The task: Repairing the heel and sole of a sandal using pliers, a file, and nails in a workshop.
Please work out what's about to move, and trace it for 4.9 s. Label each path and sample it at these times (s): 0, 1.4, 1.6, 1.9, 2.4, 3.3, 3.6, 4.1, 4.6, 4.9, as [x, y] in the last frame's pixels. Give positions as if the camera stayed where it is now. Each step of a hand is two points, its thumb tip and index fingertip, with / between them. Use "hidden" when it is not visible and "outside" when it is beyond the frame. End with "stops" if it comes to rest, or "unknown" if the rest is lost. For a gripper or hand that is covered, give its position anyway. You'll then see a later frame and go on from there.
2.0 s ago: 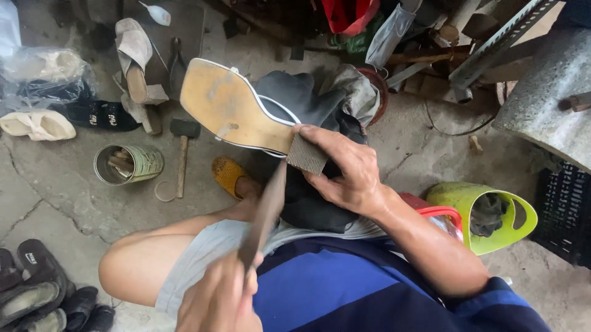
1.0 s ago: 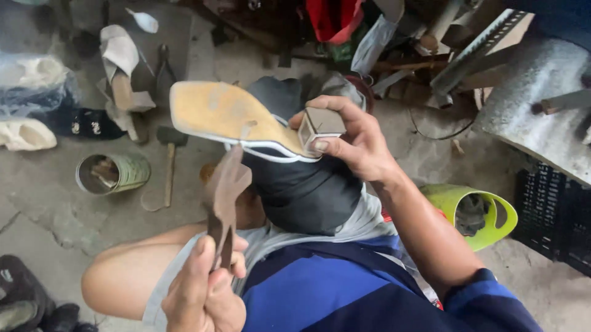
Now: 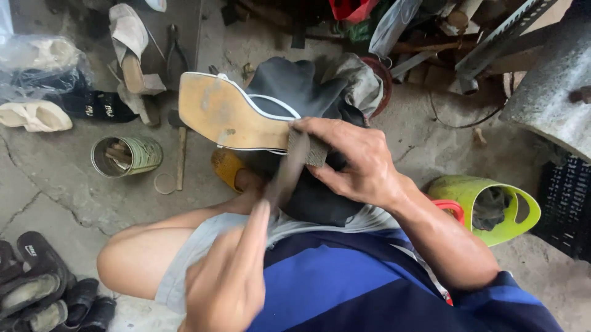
white strappy block-heel sandal with tan sole: [248, 124] [232, 167] [226, 159] [254, 109] [253, 105] [251, 111] [253, 106] [183, 171] [99, 249] [100, 261]
cobbler's pliers with orange handle: [282, 184] hidden hidden [263, 186] [284, 161] [293, 165] [284, 162] [67, 292] [136, 309] [128, 306]
right hand: [310, 155]/[302, 125] [359, 164]/[316, 113] [341, 165]/[318, 111] [315, 137]/[310, 103] [320, 136]/[311, 104] [316, 140]/[311, 108] [316, 141]/[314, 104] [342, 171]/[295, 109] [286, 245]/[243, 168] [265, 281]/[230, 195]

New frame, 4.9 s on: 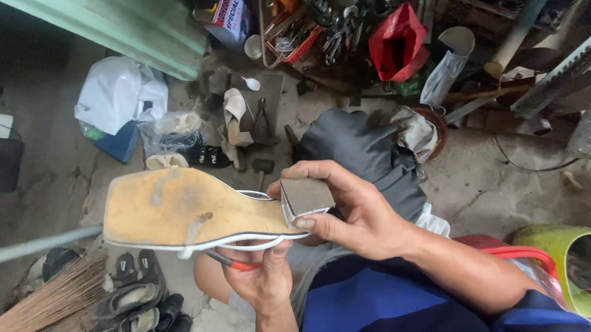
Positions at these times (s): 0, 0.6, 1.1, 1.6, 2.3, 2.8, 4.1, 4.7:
white strappy block-heel sandal with tan sole: [217, 212] [205, 253] [199, 222] [204, 207] [367, 86] [329, 111] [324, 129] [342, 116]
cobbler's pliers with orange handle: [222, 259] [250, 276] [228, 255] [223, 250] [241, 176] [270, 159] [359, 179] [261, 170]
left hand: [283, 240]/[212, 215] [273, 247]/[228, 224] [256, 222]/[221, 203] [254, 218]/[212, 202] [243, 184]/[256, 185] [271, 168]/[280, 169] [348, 201]/[351, 181] [261, 172]/[256, 169]
right hand: [305, 224]/[289, 176] [290, 244]/[277, 189] [275, 247]/[267, 207] [283, 243]/[267, 200] [404, 129]/[397, 109] [350, 135]/[353, 120] [366, 159]/[350, 136] [360, 155]/[377, 115]

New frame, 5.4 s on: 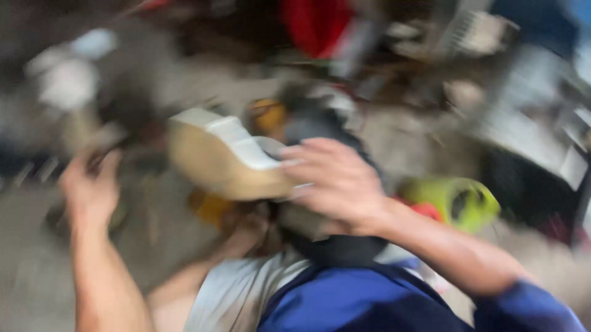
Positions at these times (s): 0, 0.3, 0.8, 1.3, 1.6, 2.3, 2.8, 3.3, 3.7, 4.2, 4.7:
white strappy block-heel sandal with tan sole: [245, 168] [282, 156] [269, 159] [347, 116] [267, 166] [294, 189] [304, 183] [312, 178] [311, 178] stops
cobbler's pliers with orange handle: [100, 152] [143, 129] stops
left hand: [109, 158]/[104, 146] [4, 281]/[12, 276] [115, 229]/[120, 228] [17, 251]/[24, 245] outside/[4, 238] unknown
right hand: [324, 236]/[291, 199] [316, 205]/[324, 160] [306, 205]/[317, 179] [369, 162]/[367, 134] [314, 213]/[314, 172] [350, 226]/[312, 196] [367, 219]/[325, 189] [372, 212]/[333, 186] [369, 214]/[333, 185] [371, 215]/[331, 185] [363, 212]/[332, 183]

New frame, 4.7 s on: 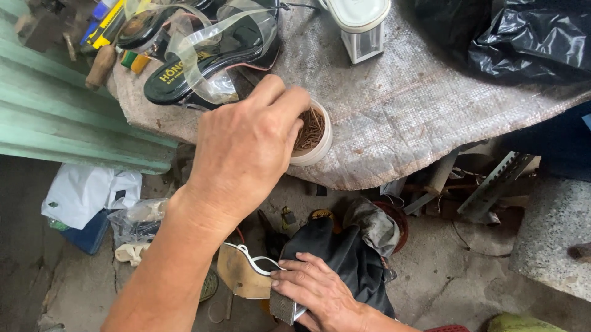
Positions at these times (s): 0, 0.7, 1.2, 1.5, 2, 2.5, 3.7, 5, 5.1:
white strappy block-heel sandal with tan sole: [254, 279] [256, 277] [267, 272] [272, 267] [266, 280] [260, 276] [251, 278] [261, 270] [263, 270]
small rusty nail: hidden hidden [271, 182] [282, 298] [289, 326] outside [271, 324] hidden hidden
left hand: [302, 121]/[297, 115] [289, 118]/[291, 121] [253, 184]/[258, 185] [268, 299]/[276, 295] [273, 328]/[281, 322] outside [262, 326]/[264, 321] outside outside
right hand: [287, 309]/[273, 285] [296, 316]/[274, 282] [298, 305]/[283, 274] [302, 319]/[300, 281] outside/[314, 304] outside/[296, 293] [286, 326]/[281, 285] outside/[290, 327] outside/[291, 329]

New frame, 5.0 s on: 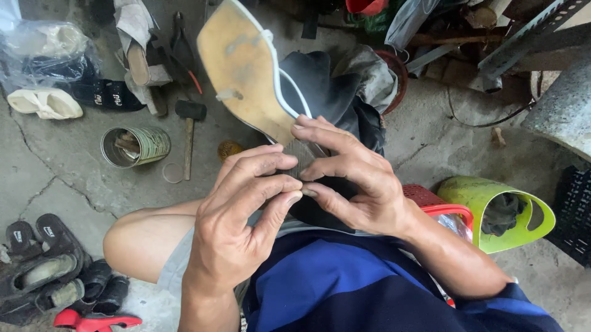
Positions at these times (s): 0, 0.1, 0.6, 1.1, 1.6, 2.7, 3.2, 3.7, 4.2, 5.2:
white strappy block-heel sandal with tan sole: [259, 92] [262, 93] [270, 94] [302, 88] [379, 112] [278, 102] [285, 100] [282, 96] [274, 98] [265, 110]
cobbler's pliers with orange handle: [183, 66] [183, 66] [183, 66] [183, 66] [172, 59] [305, 242] [297, 298] [310, 276] [309, 227] [305, 225]
left hand: [295, 193]/[297, 185] [296, 194]/[296, 188] [301, 195]/[301, 190] [203, 105]/[211, 103] [195, 77]/[173, 59] [291, 287]/[288, 265] [272, 297]/[287, 274] [284, 303]/[287, 299] [285, 284]/[292, 265] [287, 296]/[285, 268]
right hand: [311, 190]/[303, 173] [314, 190]/[304, 176] [325, 192]/[317, 180] [332, 190]/[332, 180] [395, 208]/[410, 155] [329, 195]/[320, 186] [329, 198]/[321, 189] [327, 186]/[328, 184] [324, 186]/[323, 184] [312, 191]/[323, 163]

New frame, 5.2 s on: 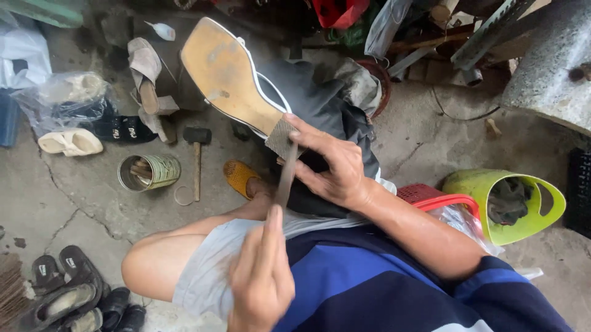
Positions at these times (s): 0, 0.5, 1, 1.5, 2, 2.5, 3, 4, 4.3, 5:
white strappy block-heel sandal with tan sole: [240, 90] [237, 93] [233, 97] [230, 95] [226, 101] [235, 97] [231, 106] [234, 139] [231, 145] [220, 111]
cobbler's pliers with orange handle: [284, 186] [278, 185] [278, 188] [272, 191] [270, 195] [275, 193] [233, 233] [281, 207] [277, 202] [236, 218]
left hand: [274, 259]/[272, 233] [266, 264]/[271, 242] [273, 256]/[265, 236] [271, 253]/[266, 223] [270, 256]/[266, 226] [270, 258]/[270, 229] [255, 269]/[248, 285] [267, 234]/[273, 254] [266, 229]/[271, 252] [242, 254]/[234, 239]
right hand: [291, 162]/[296, 134] [290, 163]/[296, 134] [285, 164]/[296, 137] [287, 166]/[295, 139] [284, 169]/[293, 142] [285, 166]/[294, 137] [293, 161]/[304, 123] [303, 155]/[275, 139] [296, 156]/[269, 139] [285, 149]/[271, 123]

